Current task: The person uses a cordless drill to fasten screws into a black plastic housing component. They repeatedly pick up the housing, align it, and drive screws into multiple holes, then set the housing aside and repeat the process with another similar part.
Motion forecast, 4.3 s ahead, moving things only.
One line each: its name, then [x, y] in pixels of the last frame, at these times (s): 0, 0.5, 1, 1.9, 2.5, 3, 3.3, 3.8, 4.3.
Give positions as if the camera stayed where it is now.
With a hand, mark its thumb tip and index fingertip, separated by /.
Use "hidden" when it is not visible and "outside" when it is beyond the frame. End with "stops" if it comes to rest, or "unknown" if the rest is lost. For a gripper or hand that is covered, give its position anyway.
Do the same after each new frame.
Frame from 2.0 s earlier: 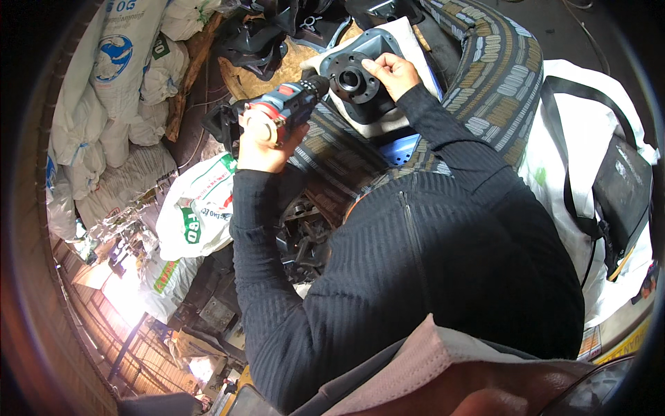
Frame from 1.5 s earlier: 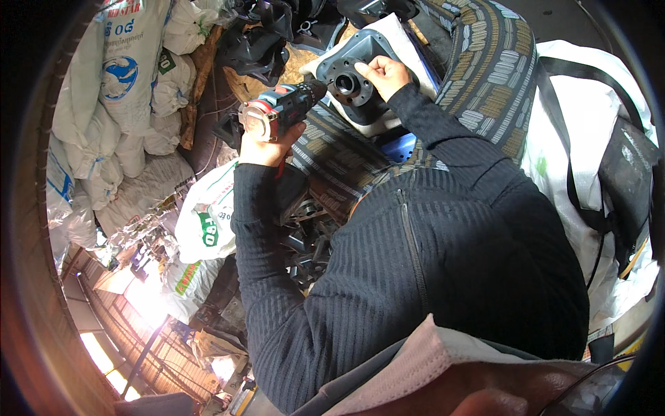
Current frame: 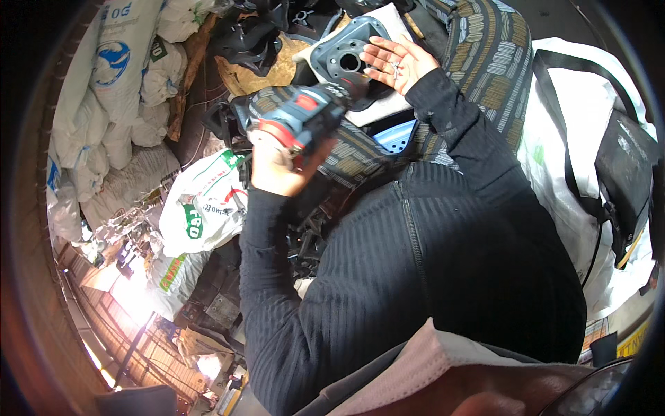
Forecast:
blue and red cordless drill: [303, 116] [323, 124] [309, 123] [294, 93] [297, 56] [284, 48] [290, 58] [293, 65] [297, 65]
small bunch of silver screws: [397, 70] [388, 74] [394, 84] hidden hidden hidden hidden hidden hidden
left hand: [335, 145]/[321, 113] [346, 155]/[336, 127] [334, 150]/[324, 125] [317, 124]/[305, 96] [306, 81]/[298, 60] [292, 75]/[290, 48] [304, 83]/[297, 56] [298, 89]/[298, 67] [304, 90]/[294, 72]
right hand: [401, 36]/[373, 40] [389, 46]/[369, 40] [377, 59]/[364, 50] [387, 49]/[384, 53] [360, 62]/[367, 65] [362, 58]/[366, 70] [365, 55]/[372, 67] [361, 45]/[368, 53] [351, 44]/[357, 51]

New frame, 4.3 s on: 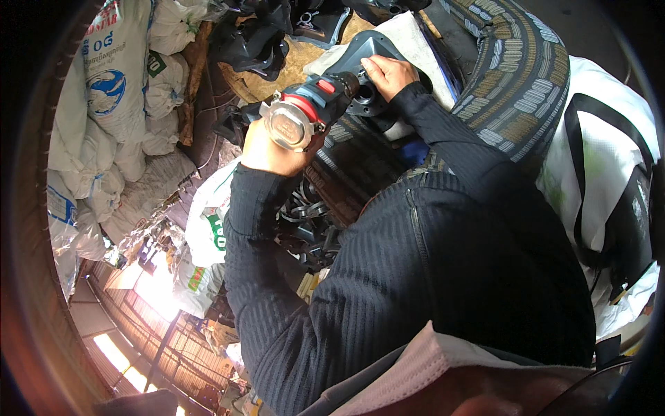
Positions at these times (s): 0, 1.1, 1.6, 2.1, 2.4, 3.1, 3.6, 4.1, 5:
blue and red cordless drill: [311, 104] [302, 120] [348, 159] [322, 169] [313, 177] [314, 159] [317, 150] [326, 165] [348, 158]
left hand: [322, 133]/[309, 112] [334, 153]/[318, 128] [365, 207]/[357, 191] [346, 212]/[335, 196] [339, 225]/[323, 200] [336, 195]/[312, 171] [327, 179]/[315, 160] [336, 178]/[334, 151] [374, 193]/[366, 177]
right hand: [363, 63]/[370, 68] [403, 48]/[392, 47] [411, 80]/[380, 67] [389, 114]/[375, 100] [386, 133]/[368, 116] [397, 64]/[399, 65] [376, 79]/[381, 85] [377, 80]/[385, 93] [400, 90]/[392, 65]

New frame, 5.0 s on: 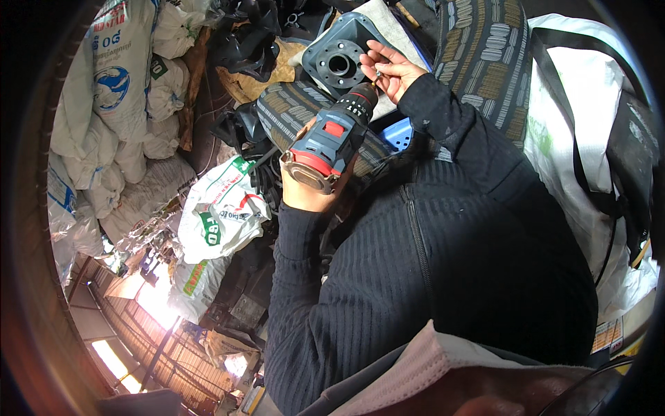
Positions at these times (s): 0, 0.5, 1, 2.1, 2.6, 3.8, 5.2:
blue and red cordless drill: [330, 140] [329, 139] [339, 141] [325, 109] [345, 142] [344, 185] [344, 185]
black plastic horn housing: [229, 129] [229, 129] [229, 129] [229, 129] [229, 129] [231, 121] [374, 48]
left hand: [346, 158]/[336, 141] [345, 158]/[333, 134] [348, 157]/[328, 114] [322, 136]/[320, 96] [353, 163]/[331, 121] [241, 116]/[222, 127] [336, 178]/[331, 156]
right hand: [375, 67]/[367, 46] [375, 68]/[367, 48] [378, 63]/[372, 52] [358, 64]/[358, 70] [363, 54]/[362, 54] [398, 58]/[398, 53] [389, 51]/[359, 17]

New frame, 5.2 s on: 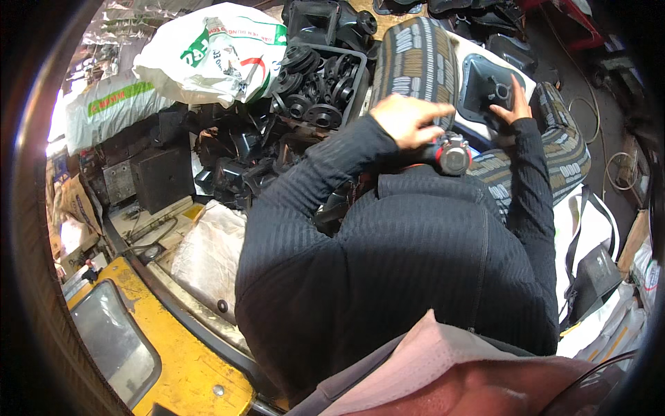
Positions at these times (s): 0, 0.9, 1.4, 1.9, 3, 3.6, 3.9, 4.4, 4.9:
round black flange with holes: hidden [273, 104] [224, 86] [507, 81] [498, 92] [489, 81] stops
left hand: [441, 129]/[447, 113] [279, 101]/[267, 101] [235, 73]/[227, 68] [500, 97]/[517, 99] [500, 105]/[494, 78] [496, 94]/[498, 72] stops
right hand: [495, 104]/[511, 75] [627, 313]/[634, 310] [599, 282]/[603, 280] [594, 279]/[599, 276] [599, 279]/[600, 274] [603, 305]/[609, 296] [601, 305]/[609, 297] [599, 303]/[607, 296] [596, 311]/[604, 305]

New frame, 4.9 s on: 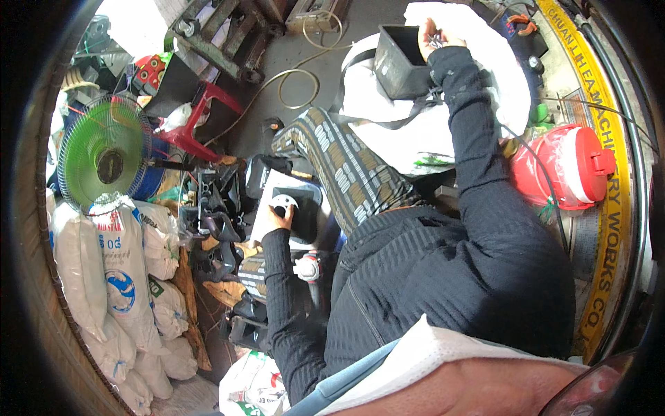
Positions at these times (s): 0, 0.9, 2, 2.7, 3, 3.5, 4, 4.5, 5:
blue and red cordless drill: [311, 278] [311, 278] [314, 275] [273, 283] [270, 279] [264, 272] [258, 256] [247, 247] [245, 251]
round black flange with holes: [282, 207] hidden [281, 215] [281, 215] [281, 215] [281, 215] [287, 220] [279, 218] [278, 221]
handful of silver screws: [436, 40] [269, 213] [302, 214] [301, 213] [300, 213] [305, 214] hidden hidden hidden
left hand: [289, 207]/[269, 201] [269, 223]/[263, 222] [325, 287]/[304, 287] [303, 288]/[282, 279] [296, 285]/[284, 277] [293, 278]/[265, 267] [281, 266]/[264, 259] [268, 261]/[253, 251] [266, 266]/[252, 257]
right hand: [440, 28]/[428, 20] [257, 204]/[241, 213] [282, 208]/[281, 215] [281, 209]/[280, 215] [280, 210]/[280, 217] [284, 205]/[284, 220] [286, 208]/[295, 209] [278, 209]/[289, 212] [279, 211]/[290, 215]

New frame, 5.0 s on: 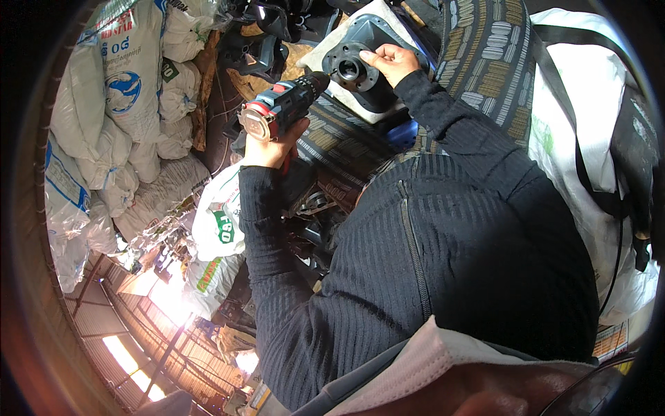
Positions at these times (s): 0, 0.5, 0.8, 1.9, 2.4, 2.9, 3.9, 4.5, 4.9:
blue and red cordless drill: [283, 105] [288, 99] [296, 96] [323, 136] [317, 136] [321, 147] [326, 111] [319, 108] [353, 126]
left hand: [303, 128]/[291, 105] [305, 119]/[293, 91] [311, 119]/[299, 100] [346, 160]/[336, 141] [339, 157]/[329, 144] [337, 170]/[324, 140] [320, 134]/[318, 115] [331, 132]/[321, 106] [361, 151]/[354, 128]
right hand: [360, 55]/[372, 66] [368, 59]/[382, 61] [373, 62]/[386, 68] [381, 65]/[367, 54] [376, 65]/[368, 58] [388, 56]/[377, 56] [372, 52]/[382, 64] [365, 49]/[373, 62] [398, 35]/[385, 36]

